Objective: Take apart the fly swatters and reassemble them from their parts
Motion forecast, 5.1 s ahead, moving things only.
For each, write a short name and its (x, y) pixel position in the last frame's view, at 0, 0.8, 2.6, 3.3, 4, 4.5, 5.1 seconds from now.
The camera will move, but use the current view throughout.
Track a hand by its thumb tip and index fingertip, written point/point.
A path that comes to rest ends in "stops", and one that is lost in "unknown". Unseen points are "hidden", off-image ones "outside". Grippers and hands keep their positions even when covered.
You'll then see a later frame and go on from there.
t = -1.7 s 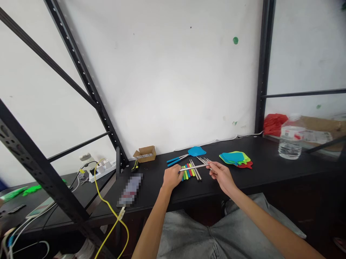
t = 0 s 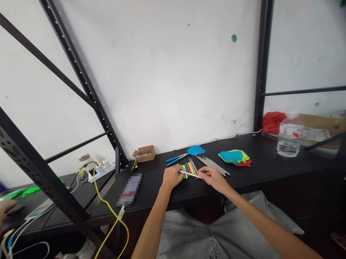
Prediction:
metal rod with blue handle: (190, 174) (191, 170) (189, 166) stops
blue swatter head: (231, 155) (231, 155) (231, 155) (231, 157) (231, 157) (229, 156) (207, 167)
left hand: (183, 169)/(181, 174) (183, 171)/(181, 174) (186, 169)/(186, 167) (185, 168)/(182, 172) stops
right hand: (199, 173)/(198, 175) (205, 166)/(199, 168) (220, 157)/(218, 155) (235, 161)/(235, 156) (236, 155)/(235, 155) (231, 149)/(231, 148) (212, 173)/(213, 173)

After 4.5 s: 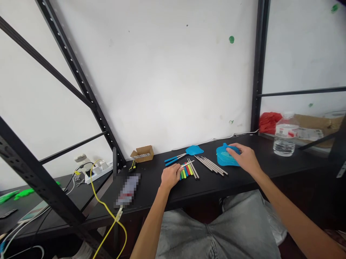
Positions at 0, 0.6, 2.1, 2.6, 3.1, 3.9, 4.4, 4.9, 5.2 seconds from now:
blue swatter head: (227, 155) (205, 167) hidden (212, 159) (211, 160) (210, 161) (210, 162) stops
right hand: (229, 148)/(228, 148) (210, 173)/(211, 172) unknown

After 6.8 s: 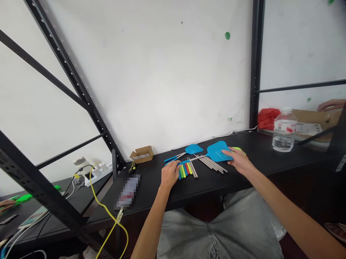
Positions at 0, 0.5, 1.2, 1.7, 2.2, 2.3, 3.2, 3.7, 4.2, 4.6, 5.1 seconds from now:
metal rod with blue handle: (192, 160) (177, 156) (177, 159) (177, 159) (177, 159) (177, 159) hidden hidden hidden hidden hidden
blue swatter head: (218, 152) (191, 146) (192, 149) stops
yellow handle grip: hidden (176, 170) (176, 170) (177, 169) (176, 166) (176, 165) (181, 164) (185, 166) stops
metal rod: hidden hidden (214, 163) (214, 163) (214, 161) (216, 160) (217, 153) (208, 159) (206, 161) stops
left hand: (179, 165)/(180, 162) (169, 163)/(169, 164) (174, 166)/(172, 170) (176, 171)/(174, 175) (175, 170)/(174, 174) (175, 168)/(174, 172) (177, 166)/(178, 164) (180, 168)/(182, 166) stops
right hand: (222, 151)/(222, 150) (215, 156)/(213, 155) (216, 161)/(214, 160) (219, 166)/(217, 162) (219, 166)/(217, 165) (219, 164)/(217, 162) (213, 154)/(214, 155) (210, 157)/(207, 158) (207, 160)/(205, 160) stops

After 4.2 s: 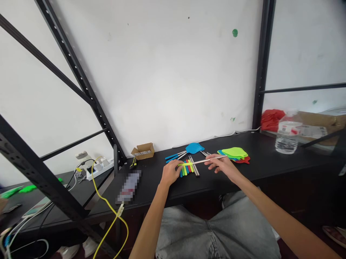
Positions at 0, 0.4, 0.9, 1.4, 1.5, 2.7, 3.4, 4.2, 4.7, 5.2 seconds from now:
yellow handle grip: (187, 165) (187, 165) (186, 163) (184, 161) (184, 162) (174, 157) stops
metal rod: (208, 160) (208, 160) (208, 160) (206, 157) (206, 157) (171, 141) (172, 141) (175, 140) stops
left hand: (182, 166)/(184, 163) (182, 166)/(185, 163) (181, 164)/(184, 162) (180, 164)/(181, 163) (180, 164)/(182, 163) (176, 160)/(177, 159) stops
right hand: (209, 158)/(206, 159) (209, 159)/(206, 159) (209, 159)/(206, 159) (211, 155)/(211, 155) (212, 155)/(210, 155) (207, 162)/(204, 160) (207, 164)/(203, 162) (240, 154)/(247, 156) (242, 155)/(246, 156) (243, 155)/(246, 156)

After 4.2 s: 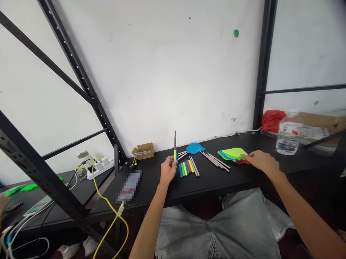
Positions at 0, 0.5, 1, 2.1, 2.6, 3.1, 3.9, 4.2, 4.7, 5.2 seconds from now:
yellow handle grip: (175, 155) (175, 155) (176, 155) (177, 156) (177, 156) (178, 156) (183, 160) stops
metal rod: (175, 140) (176, 140) (177, 140) (180, 142) (182, 143) (183, 143) (196, 153) (197, 154) (197, 155) (198, 157)
yellow swatter head: (235, 153) (235, 151) (236, 151) (220, 165) (219, 165) (213, 163) (225, 149) (223, 147) stops
right hand: (241, 154)/(248, 157) (243, 156)/(247, 157) (243, 156)/(246, 156) (218, 153)/(218, 155) (216, 156)/(217, 158) (217, 169)/(219, 168) (229, 145)/(228, 145) (228, 144)/(227, 144) (228, 145)/(228, 143) (227, 146)/(225, 146)

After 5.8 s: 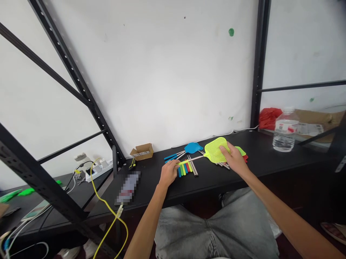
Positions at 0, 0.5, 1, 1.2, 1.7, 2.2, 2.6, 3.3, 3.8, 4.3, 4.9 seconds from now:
yellow handle grip: (183, 163) (181, 161) (174, 161) stops
metal rod: (196, 158) (194, 157) (182, 155) stops
yellow swatter head: (217, 150) (214, 151) (194, 148) (190, 147) (193, 148) stops
blue handle grip: (180, 172) (180, 172) (180, 172) (180, 172) (180, 172) (180, 172) (179, 171) (179, 167) (178, 162) stops
metal rod: hidden hidden hidden hidden (213, 157) (213, 157) (214, 159) (210, 163) (209, 163) (217, 152) (209, 156)
left hand: (178, 165)/(181, 163) (176, 162)/(178, 161) (170, 162)/(172, 164) (172, 163)/(172, 164) (176, 164)/(175, 168) (180, 169)/(177, 173) (179, 170)/(177, 173) (178, 170)/(176, 173) (177, 166)/(176, 168) stops
right hand: (220, 147)/(217, 146) (218, 149)/(216, 147) (218, 151)/(218, 148) (218, 152)/(217, 149) (221, 155)/(219, 154) (221, 163)/(221, 162) (219, 165)/(219, 164) (213, 169)/(215, 169) (212, 165)/(212, 167) (215, 157)/(215, 159) (207, 162)/(204, 161)

